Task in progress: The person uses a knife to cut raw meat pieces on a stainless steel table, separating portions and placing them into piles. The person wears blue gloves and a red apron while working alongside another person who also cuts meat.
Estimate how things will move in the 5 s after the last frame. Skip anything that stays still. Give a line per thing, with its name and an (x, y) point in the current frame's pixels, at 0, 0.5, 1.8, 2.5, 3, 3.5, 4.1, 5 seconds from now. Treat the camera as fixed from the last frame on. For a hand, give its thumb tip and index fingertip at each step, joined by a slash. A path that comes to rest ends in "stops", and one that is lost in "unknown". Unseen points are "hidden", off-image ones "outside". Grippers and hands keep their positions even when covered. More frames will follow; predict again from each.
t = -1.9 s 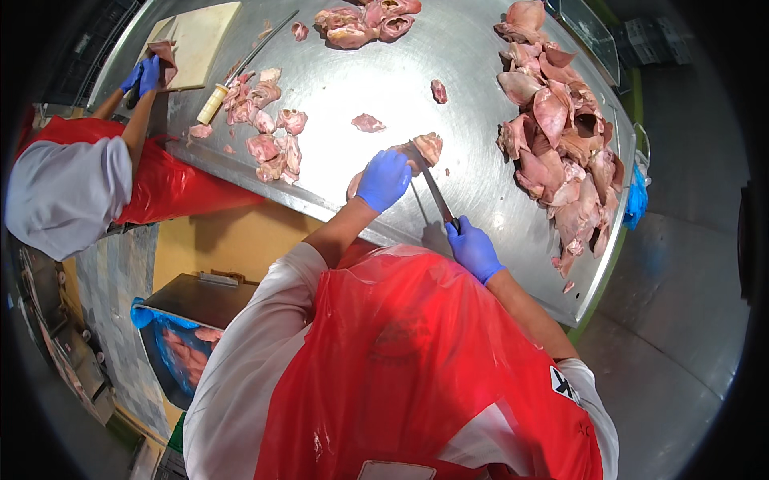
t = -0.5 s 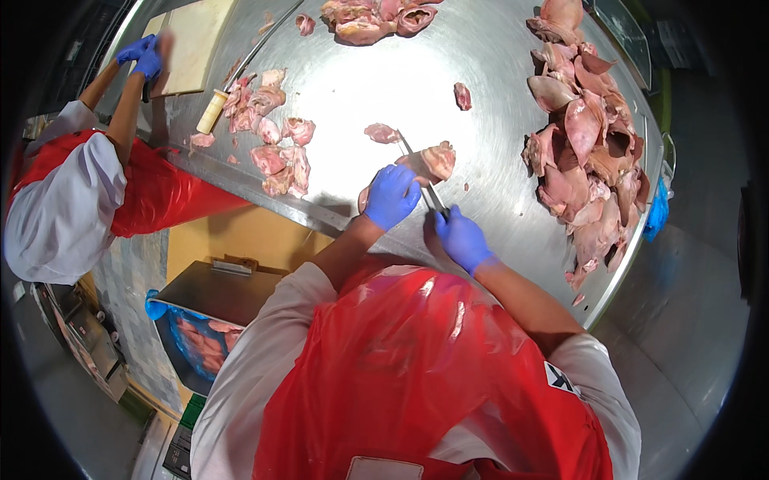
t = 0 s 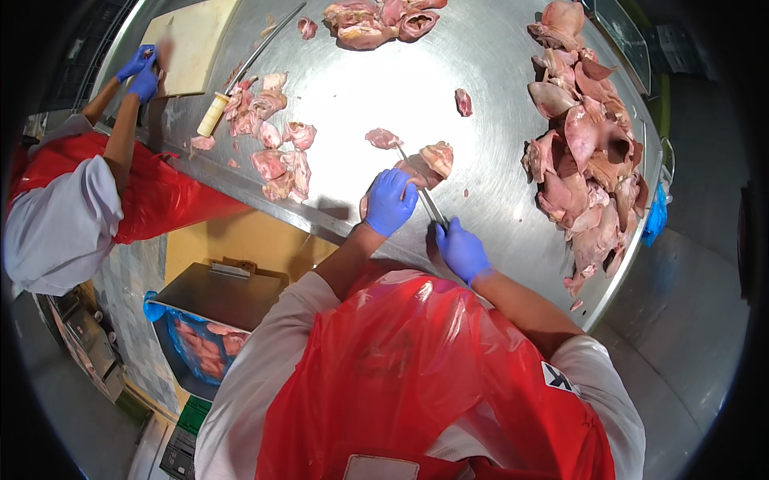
black-handled knife: (428, 200) (445, 225) (435, 211) (386, 178) (393, 192) (419, 210) (499, 246) (500, 254)
raw pig ear: (406, 179) (410, 169) (379, 186) (383, 197) (362, 202) (331, 175) (309, 56) (309, 56)
left hand: (410, 184)/(415, 184) (401, 174)/(398, 174) (366, 182)/(343, 160) (375, 190)/(363, 186) (355, 175)/(352, 174) (326, 147)/(325, 148) (359, 114)/(340, 98) (467, 87)/(452, 63)
right hand: (438, 227)/(449, 227) (463, 258)/(474, 257) (451, 244)/(462, 243) (410, 202)/(420, 199) (420, 216)/(427, 211) (441, 237)/(454, 233) (494, 275)/(497, 276) (491, 279)/(489, 285)

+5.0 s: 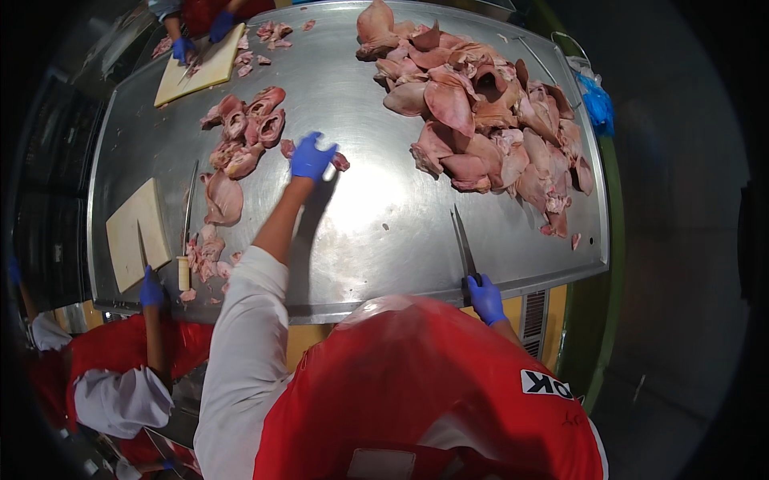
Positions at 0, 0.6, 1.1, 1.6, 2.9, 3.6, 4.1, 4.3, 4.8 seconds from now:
black-handled knife: (466, 252) (487, 254) (448, 246) (439, 247) (403, 246) (360, 227) (368, 238) (370, 239) (424, 258)
raw pig ear: (431, 148) (427, 150) (334, 232) (346, 217) (360, 241) (353, 242) (357, 244) (360, 243) (362, 247)
left hand: (338, 145)/(319, 134) (423, 164)/(405, 160) (360, 248)/(356, 254) (356, 227)/(347, 220) (373, 243)/(374, 237) (368, 243)/(367, 236) (369, 248)/(369, 241) (362, 245)/(360, 239) (371, 265)/(359, 254)
right hand: (470, 279)/(476, 284) (483, 281)/(485, 288) (455, 273)/(461, 277) (449, 275)/(458, 276) (425, 270)/(439, 265) (377, 245)/(393, 240) (388, 256)/(400, 250) (394, 260)/(407, 254) (449, 279)/(460, 275)

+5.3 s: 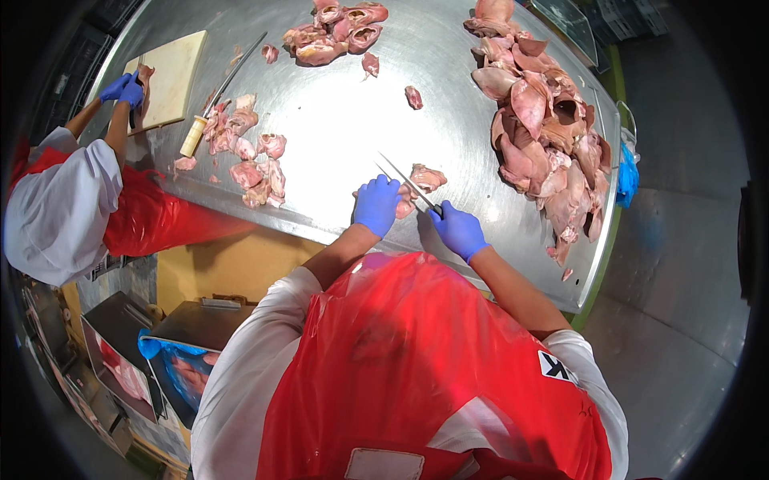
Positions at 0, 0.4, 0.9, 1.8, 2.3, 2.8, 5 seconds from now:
black-handled knife: (417, 191) (417, 196) (447, 233) (448, 226) (485, 226) (490, 226) (507, 225)
raw pig ear: (401, 192) (404, 197) (405, 199) (389, 209) (344, 172) (329, 134) (272, 75)
left hand: (397, 199)/(393, 190) (401, 205)/(403, 194) (391, 209)/(396, 203) (386, 216)/(393, 210) (342, 169)/(334, 163) (324, 118)/(311, 111) (421, 189)/(413, 184)
right hand: (433, 214)/(444, 213) (435, 222)/(446, 222) (466, 261)/(475, 261) (469, 249)/(478, 245) (481, 248)/(482, 254) (483, 245)/(481, 251) (499, 244)/(490, 250)

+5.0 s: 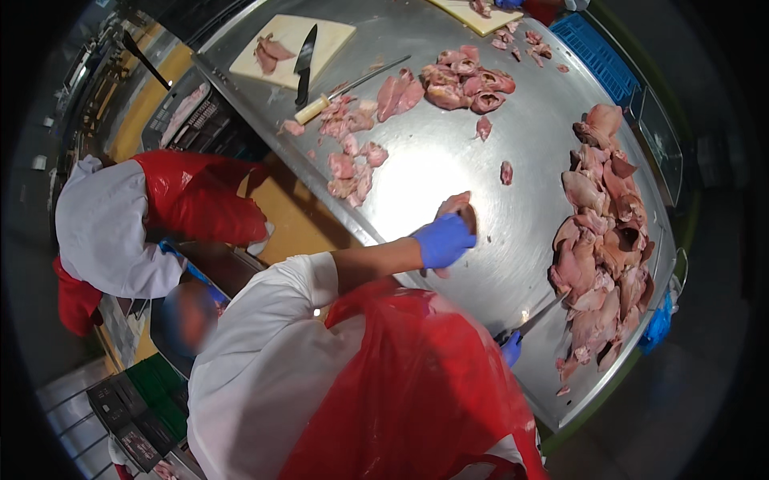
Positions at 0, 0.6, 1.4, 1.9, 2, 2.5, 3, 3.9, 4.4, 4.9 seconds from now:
black-handled knife: (535, 317) (518, 315) (519, 322) (517, 312) (518, 307) (510, 304) (521, 306) (502, 284) (499, 268) (488, 236)
raw pig ear: (454, 224) (475, 239) (464, 240) (474, 245) (477, 248) (478, 274) (499, 284) (486, 262) (488, 252) (489, 244)
left hand: (479, 248)/(475, 241) (473, 233)/(450, 219) (467, 234)/(447, 228) (482, 249)/(484, 218) (484, 252)/(489, 220) (470, 284)/(480, 252) (496, 297)/(496, 290) (480, 279)/(468, 263) (480, 263)/(475, 256) (480, 252)/(476, 244)
right hand: (519, 330)/(509, 332) (501, 336)/(496, 342) (511, 345)/(508, 346) (513, 336)/(514, 336) (515, 335)/(516, 334) (509, 333)/(510, 331) (518, 335)/(520, 333) (512, 313)/(518, 311) (508, 299)/(518, 300) (498, 268)/(507, 268)

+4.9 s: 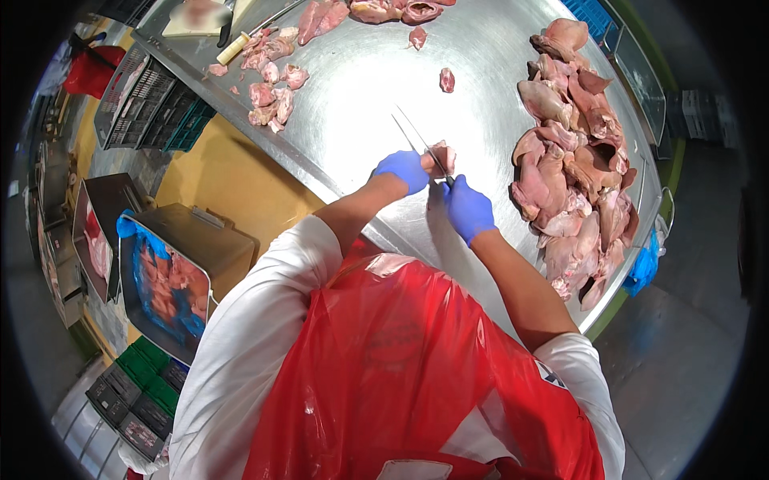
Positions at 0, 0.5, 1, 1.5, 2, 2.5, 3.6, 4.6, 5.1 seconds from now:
black-handled knife: (430, 152) (424, 148) (414, 147) (485, 235) (425, 199) (437, 219) (485, 276) (479, 314) (472, 259)
raw pig ear: (433, 162) (437, 159) (429, 165) (421, 173) (403, 193) (313, 155) (300, 51) stops
raw pig ear: hidden hidden hidden hidden hidden hidden (532, 187) (530, 190) (463, 182)
left hand: (422, 170)/(419, 164) (430, 173)/(424, 174) (415, 175)/(410, 170) (406, 183)/(397, 172) (388, 209)/(394, 196) (328, 158)/(325, 156) (452, 183)/(449, 170) (514, 201)/(531, 176) (448, 175)/(449, 167)
right hand: (445, 187)/(458, 189) (441, 183)/(453, 182) (440, 186)/(451, 185) (492, 261)/(501, 264) (442, 233)/(451, 231) (453, 250)/(462, 248) (467, 300)/(467, 304) (457, 332)/(451, 335) (462, 290)/(460, 294)

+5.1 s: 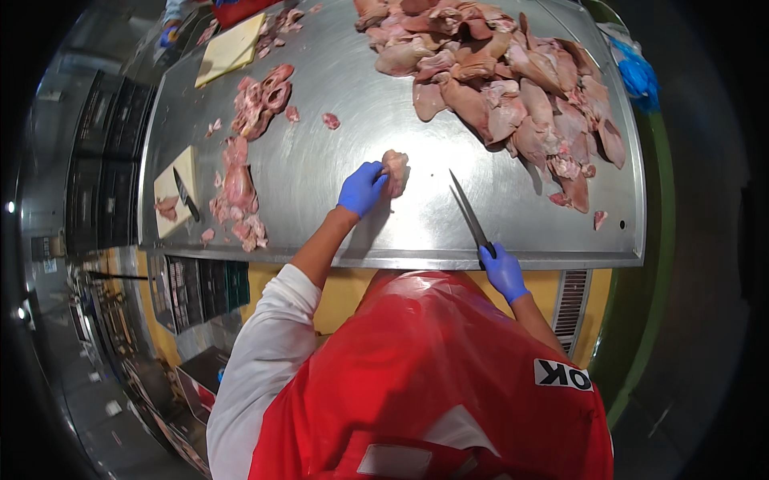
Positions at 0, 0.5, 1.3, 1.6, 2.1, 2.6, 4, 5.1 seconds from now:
black-handled knife: (471, 218) (429, 210) (421, 189) (404, 177) (405, 172) (383, 166) (434, 198) (457, 201)
raw pig ear: (392, 173) (384, 182) (386, 182) (384, 172) (381, 170) (375, 165) (394, 189) (371, 193)
left hand: (386, 178)/(383, 172) (384, 194)/(382, 188) (396, 185)/(391, 185) (397, 180)/(393, 182) (397, 182)/(393, 182) (397, 186)/(392, 184) (397, 200)/(393, 191) (377, 194)/(373, 189)
right hand: (483, 250)/(489, 253) (451, 239)/(462, 237) (446, 206)/(459, 200) (433, 189)/(445, 182) (432, 184)/(444, 175) (411, 177)/(424, 168) (457, 216)/(470, 214) (478, 214)/(492, 209)

